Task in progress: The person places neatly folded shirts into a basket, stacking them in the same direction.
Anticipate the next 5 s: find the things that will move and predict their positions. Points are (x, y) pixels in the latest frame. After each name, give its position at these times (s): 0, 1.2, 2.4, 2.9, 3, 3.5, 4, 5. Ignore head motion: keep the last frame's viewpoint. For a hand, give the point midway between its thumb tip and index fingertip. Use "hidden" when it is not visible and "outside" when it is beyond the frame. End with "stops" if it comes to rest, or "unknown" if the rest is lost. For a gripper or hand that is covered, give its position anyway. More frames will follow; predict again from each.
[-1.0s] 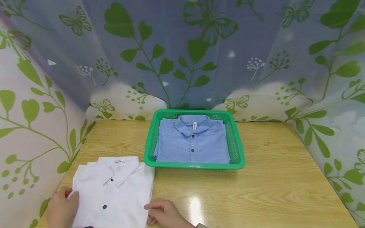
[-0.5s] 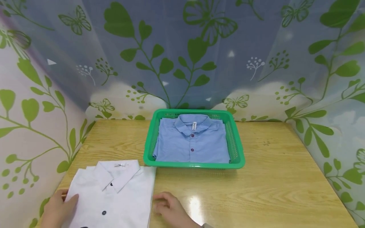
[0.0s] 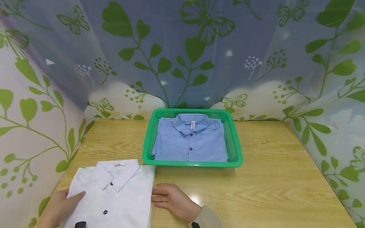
folded white shirt: (109, 203) (133, 211) (169, 216) (181, 219) (183, 219) (189, 197) (189, 163) (189, 138)
right hand: (158, 184) (163, 188) (199, 198) (216, 200) (219, 198) (227, 175) (220, 144) (214, 125)

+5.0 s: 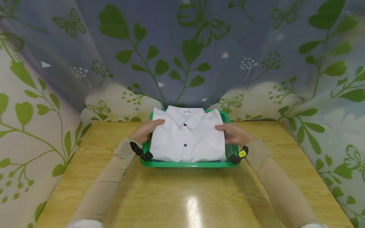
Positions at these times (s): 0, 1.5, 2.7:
left hand: (167, 123) (170, 119) (185, 125)
right hand: (211, 126) (211, 117) (197, 125)

